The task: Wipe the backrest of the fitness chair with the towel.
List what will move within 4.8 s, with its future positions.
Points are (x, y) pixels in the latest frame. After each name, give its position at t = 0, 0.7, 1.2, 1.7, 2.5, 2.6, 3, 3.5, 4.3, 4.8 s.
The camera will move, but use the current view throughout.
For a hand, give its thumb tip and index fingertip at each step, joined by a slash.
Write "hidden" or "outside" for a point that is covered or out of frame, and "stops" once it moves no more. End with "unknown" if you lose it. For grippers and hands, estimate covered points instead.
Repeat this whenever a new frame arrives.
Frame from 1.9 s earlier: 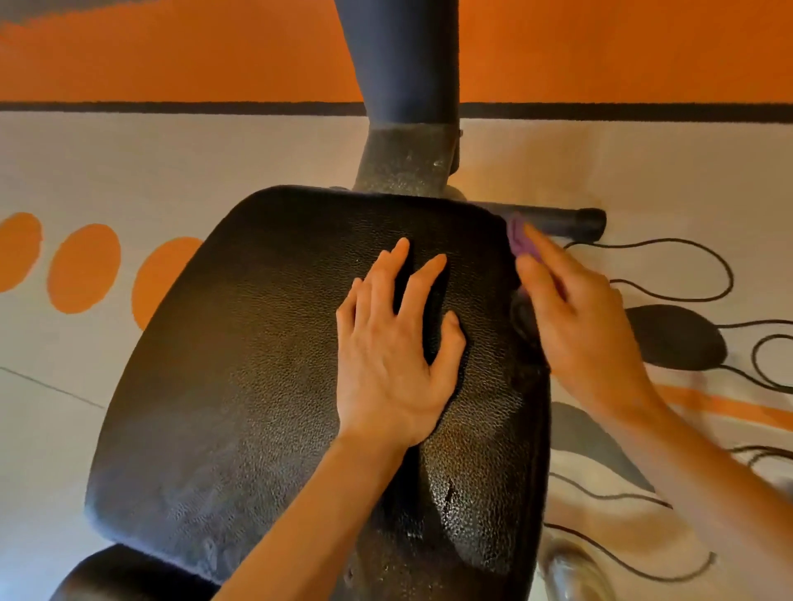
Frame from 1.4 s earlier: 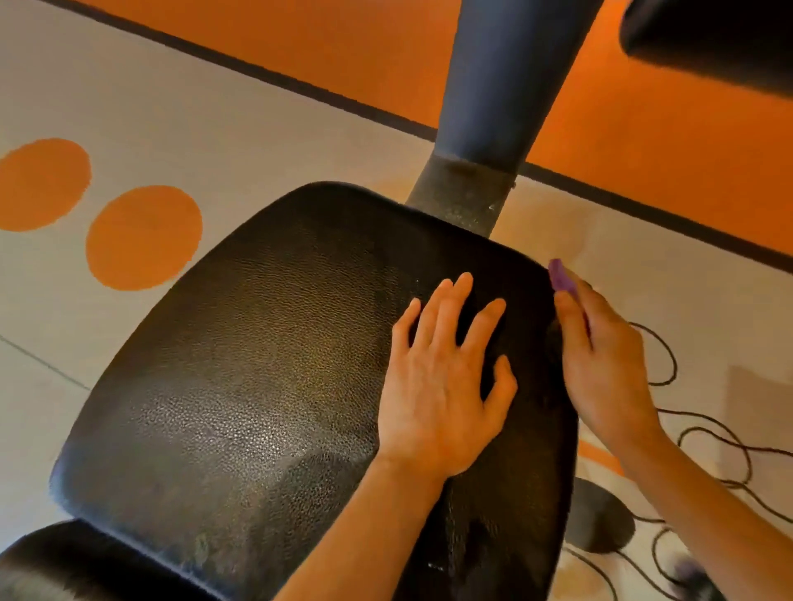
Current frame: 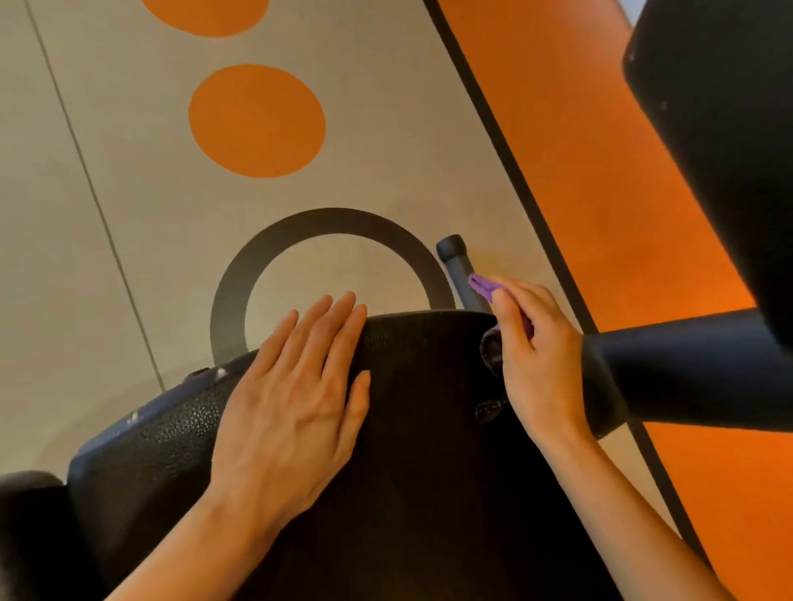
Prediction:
purple and dark towel: (498, 301) (459, 299) (423, 303) (386, 310) (393, 305) (359, 308) (350, 314) (225, 368) (242, 372) (308, 339)
left hand: (365, 373)/(351, 309) (363, 374)/(352, 313) (363, 374)/(347, 314) (364, 373)/(348, 308) (122, 378)/(157, 361) (110, 378)/(154, 355) (112, 380)/(172, 379) (111, 379)/(170, 378) (110, 377)/(172, 375) (111, 372)/(160, 349)
right hand: (500, 295)/(484, 279) (455, 280)/(437, 295) (414, 280)/(400, 302) (371, 296)/(358, 305) (399, 280)/(385, 305) (360, 290)/(349, 313) (343, 303)/(332, 312) (212, 355)/(212, 357) (253, 376)/(238, 340) (300, 320)/(285, 309)

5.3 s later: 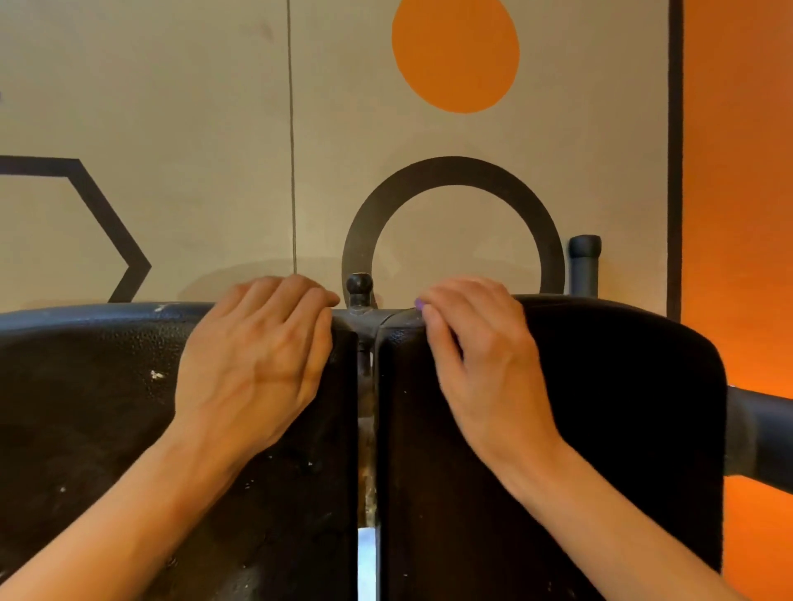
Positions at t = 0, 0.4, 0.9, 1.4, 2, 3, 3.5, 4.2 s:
purple and dark towel: (441, 322) (407, 327) (455, 323) (399, 323) (423, 496) (413, 539) (396, 555) (611, 562)
left hand: (318, 315)/(314, 312) (322, 312)/(320, 305) (320, 304)/(320, 301) (306, 370)/(312, 299) (288, 487)/(300, 404) (306, 519)/(303, 415) (307, 518)/(302, 410) (273, 585)/(284, 474)
right hand: (435, 309)/(424, 298) (398, 315)/(391, 314) (425, 316)/(409, 290) (399, 369)/(378, 343) (390, 539)/(368, 514) (394, 571)/(376, 541) (396, 594)/(371, 556) (592, 575)/(628, 533)

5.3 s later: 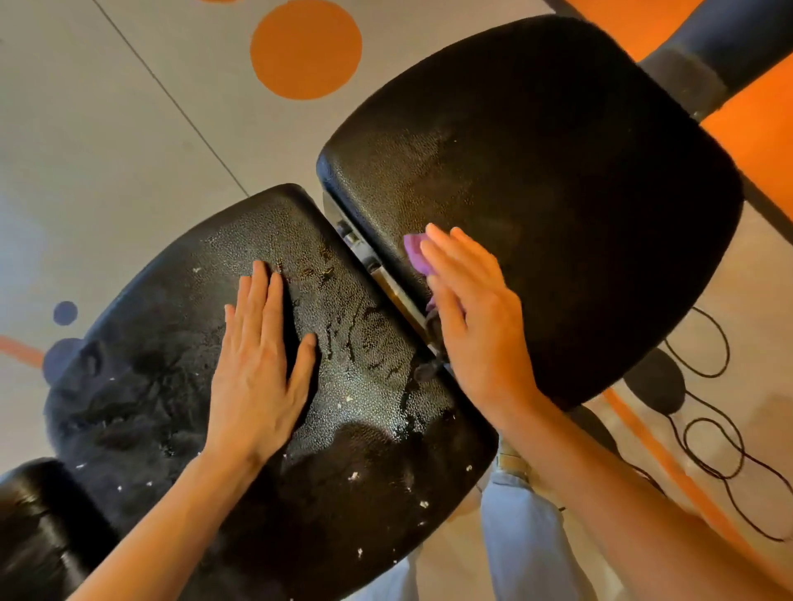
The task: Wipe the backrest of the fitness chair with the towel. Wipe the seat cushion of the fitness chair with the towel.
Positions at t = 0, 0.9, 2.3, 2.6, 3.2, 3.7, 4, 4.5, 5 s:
purple and dark towel: (425, 259) (448, 380) (371, 487) (382, 487) (418, 451) (433, 413) (364, 421) (381, 369) (281, 433)
left hand: (312, 333)/(274, 269) (306, 327)/(248, 266) (272, 407)/(224, 342) (271, 404)/(221, 342) (270, 405)/(222, 340) (219, 408)/(186, 341) (186, 399)/(150, 337) stops
right hand: (436, 275)/(425, 238) (447, 392)/(443, 359) (359, 518)/(366, 457) (361, 520)/(380, 459) (404, 471)/(422, 418) (422, 432)/(443, 387) (356, 438)/(364, 387) (360, 371)/(390, 335) (264, 460)/(276, 408)

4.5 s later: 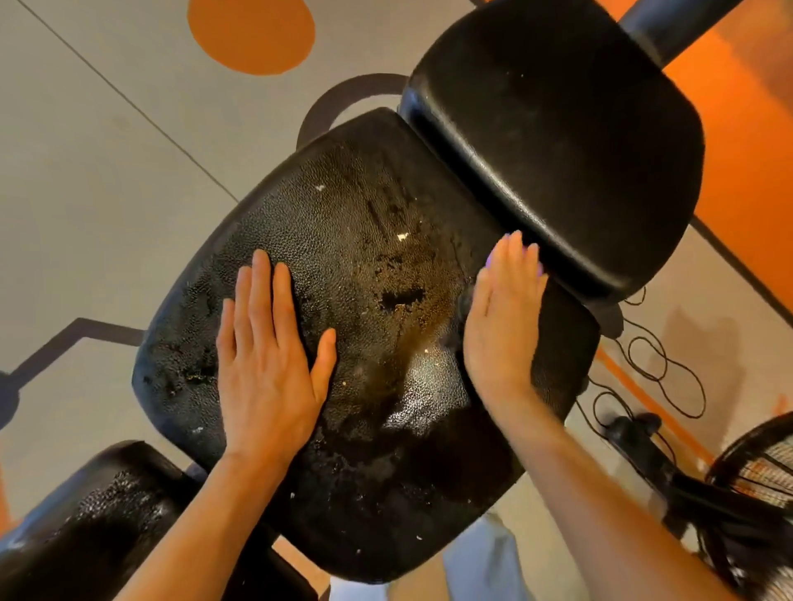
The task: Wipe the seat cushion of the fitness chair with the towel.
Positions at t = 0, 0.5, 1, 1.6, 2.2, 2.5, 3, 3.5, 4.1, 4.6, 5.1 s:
purple and dark towel: (506, 273) (438, 339) (448, 238) (375, 283) (404, 162) (404, 146) (337, 160) (227, 225) (273, 225) (341, 289) (318, 301)
left hand: (328, 328)/(274, 268) (326, 329)/(274, 267) (326, 329)/(272, 266) (324, 331)/(272, 270) (325, 329)/(273, 267) (303, 340)/(244, 281) (257, 384)/(184, 356) (252, 384)/(178, 352) stops
right hand: (488, 276)/(506, 242) (422, 371)/(429, 317) (434, 246)/(448, 204) (362, 310)/(359, 255) (392, 169)/(398, 128) (395, 156)/(392, 110) (318, 175)/(315, 124) (234, 245)/(196, 214) (294, 250)/(255, 202) (356, 315)/(321, 271) (337, 327)/(301, 282)

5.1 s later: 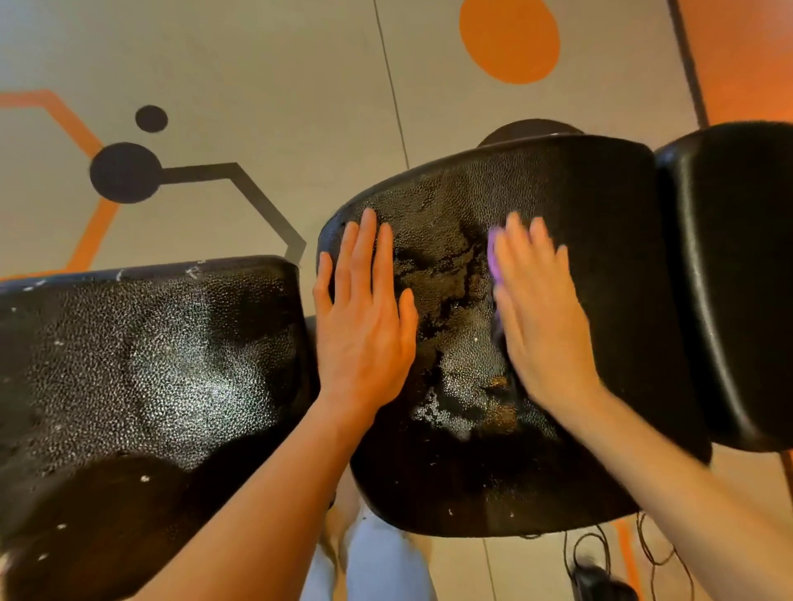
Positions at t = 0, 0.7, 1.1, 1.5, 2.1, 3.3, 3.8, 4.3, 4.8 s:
purple and dark towel: (508, 258) (478, 178) (399, 222) (398, 183) (409, 343) (349, 305) (386, 445) (408, 457) (415, 443)
left hand: (402, 288)/(375, 226) (400, 292)/(378, 226) (291, 307)/(271, 243) (292, 306)/(278, 244) (290, 306)/(276, 244) (288, 385)/(265, 312) stops
right hand: (508, 289)/(506, 234) (476, 196)/(484, 145) (403, 237)/(399, 185) (396, 202)/(394, 150) (408, 373)/(389, 321) (341, 348)/(320, 306) (373, 493)/(341, 447) (405, 501)/(379, 455) (407, 470)/(406, 412)

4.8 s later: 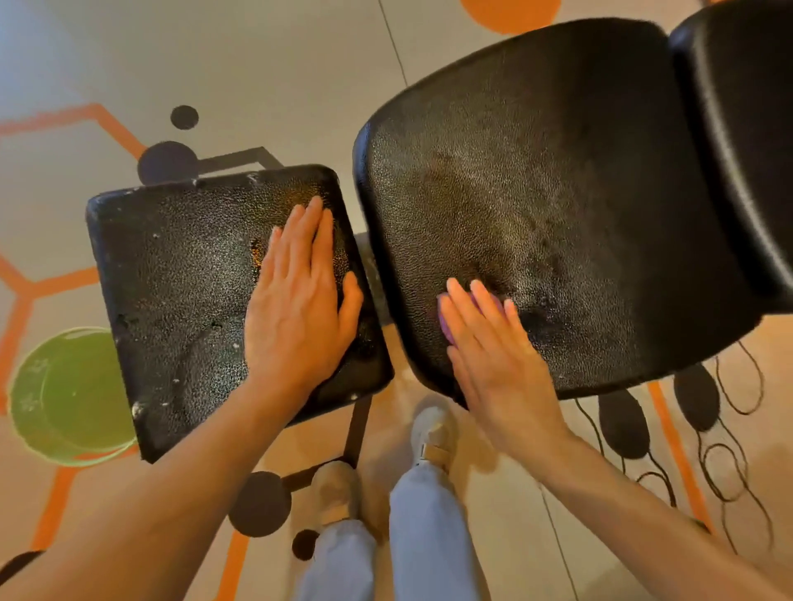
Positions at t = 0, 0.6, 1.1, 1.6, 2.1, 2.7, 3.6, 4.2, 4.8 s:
purple and dark towel: (462, 318) (468, 235) (516, 253) (565, 333) (574, 331) (708, 296) (733, 358) (716, 352) (712, 343)
left hand: (349, 268)/(318, 207) (349, 271)/(327, 210) (443, 355)/(439, 299) (439, 357)/(436, 298) (439, 358)/(437, 302) (452, 361)/(444, 295) (681, 342)/(711, 313) (683, 339)/(704, 311) (689, 341)/(706, 312)
right hand: (458, 343)/(451, 293) (461, 258)/(466, 209) (510, 276)/(517, 226) (543, 352)/(561, 301) (566, 353)/(577, 305) (707, 306)/(719, 273) (739, 359)/(745, 343) (711, 347)/(734, 333) (702, 350)/(721, 336)

